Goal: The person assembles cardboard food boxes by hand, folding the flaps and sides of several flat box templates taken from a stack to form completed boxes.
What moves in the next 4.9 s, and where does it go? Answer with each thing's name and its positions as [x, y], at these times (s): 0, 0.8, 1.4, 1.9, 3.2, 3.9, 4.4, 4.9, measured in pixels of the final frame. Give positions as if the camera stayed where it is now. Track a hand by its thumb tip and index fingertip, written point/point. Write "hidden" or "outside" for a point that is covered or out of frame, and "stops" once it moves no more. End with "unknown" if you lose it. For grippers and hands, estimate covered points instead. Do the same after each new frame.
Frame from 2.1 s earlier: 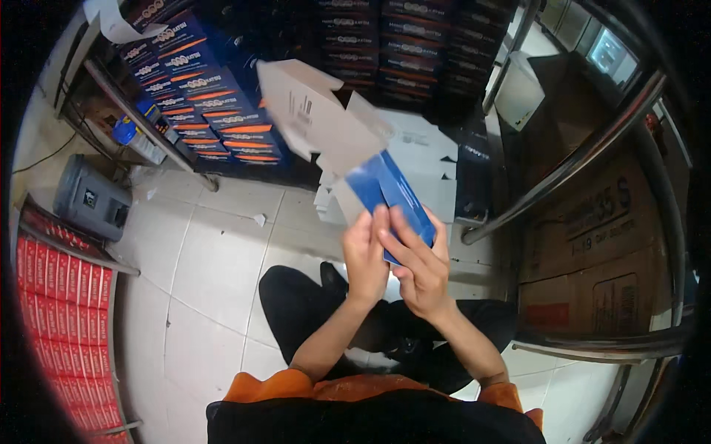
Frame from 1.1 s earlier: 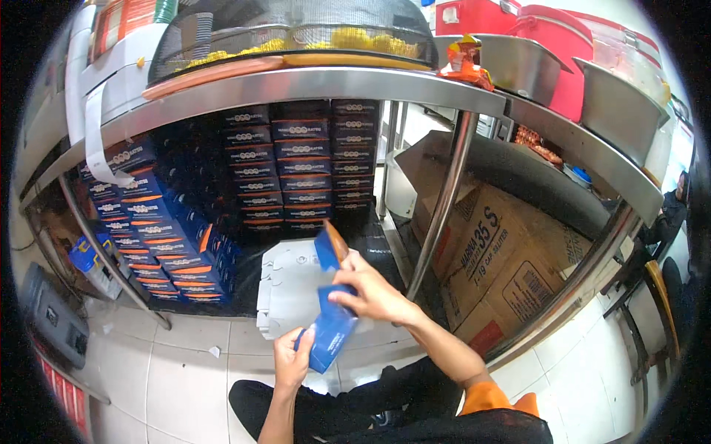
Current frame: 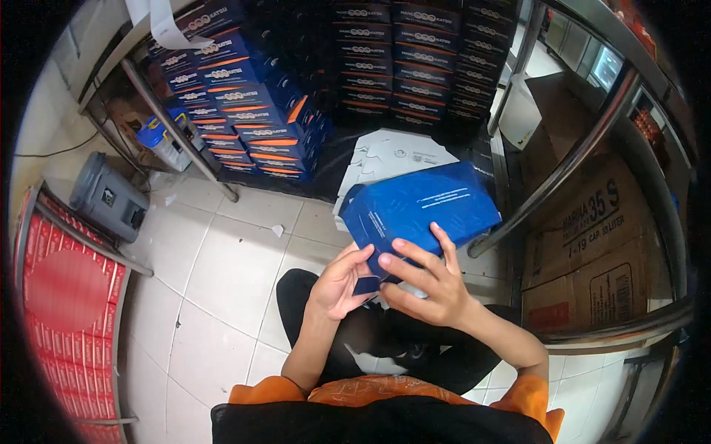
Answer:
blue and orange cardboard food box: [417, 213] [381, 260] [366, 247] [395, 212] [409, 199] [406, 203] [408, 205] [412, 204]
left hand: [366, 246]/[384, 232] [398, 285]/[393, 293] [378, 299]/[377, 292] [341, 205]/[344, 193] [370, 161]/[373, 181] [373, 176]/[372, 185] [388, 197]/[391, 174] [387, 215]/[402, 200]
right hand: [394, 294]/[392, 283] [414, 268]/[414, 234] [413, 302]/[411, 293] [415, 277]/[434, 234] [452, 201]/[450, 197] [444, 192]/[440, 195] [434, 215]/[432, 186] [430, 225]/[424, 204]

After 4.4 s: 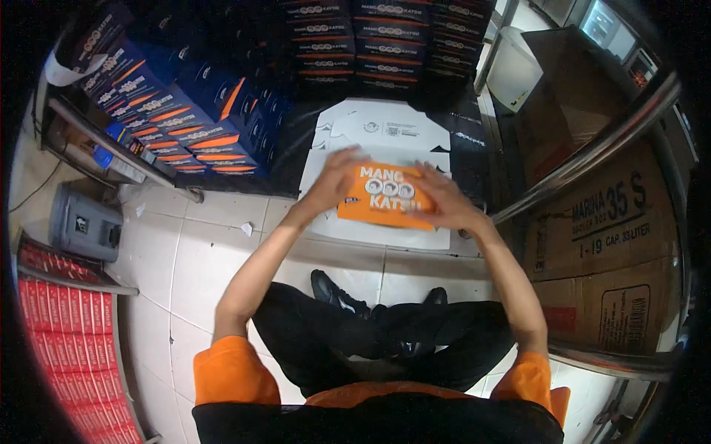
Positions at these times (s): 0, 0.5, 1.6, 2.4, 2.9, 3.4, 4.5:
blue and orange cardboard food box: [386, 195] [392, 192] outside hidden hidden hidden hidden
blue and orange cardboard food box: [382, 147] [382, 147] [382, 147] [382, 147] [393, 177] [248, 234] [345, 331]
left hand: [360, 187]/[362, 158] [362, 208]/[379, 188] [332, 117]/[346, 82] [429, 191]/[418, 195] [398, 174]/[403, 176] [354, 208]/[372, 203] [354, 257]/[349, 280]
right hand: [419, 205]/[414, 170] [415, 217]/[405, 193] outside [469, 184]/[456, 201] [438, 204]/[435, 206] [383, 259]/[383, 223] [399, 259]/[408, 233]

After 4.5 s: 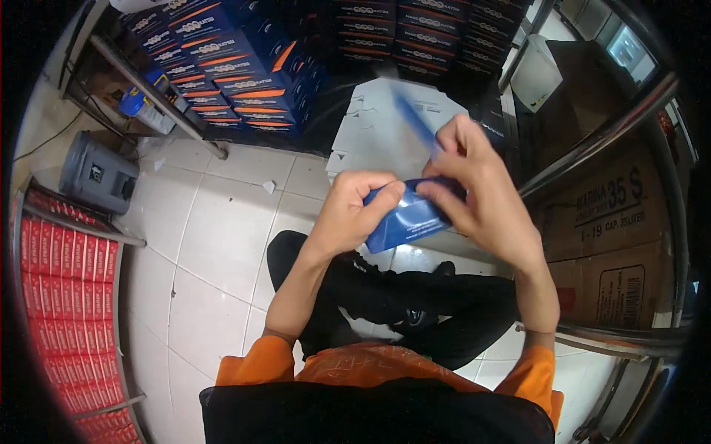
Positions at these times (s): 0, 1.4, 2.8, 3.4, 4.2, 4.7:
blue and orange cardboard food box: [413, 194] [392, 242] [386, 174] [426, 149] [419, 158] [421, 156]
left hand: [398, 181]/[387, 207] [368, 234]/[379, 218] [322, 173]/[325, 156] [366, 148]/[366, 143] [375, 134]/[376, 140] [392, 159]/[391, 138]
right hand: [435, 187]/[444, 166] [372, 251]/[367, 222] [417, 238]/[428, 194] [472, 159]/[468, 149] [451, 165]/[455, 167] [436, 189]/[438, 151]

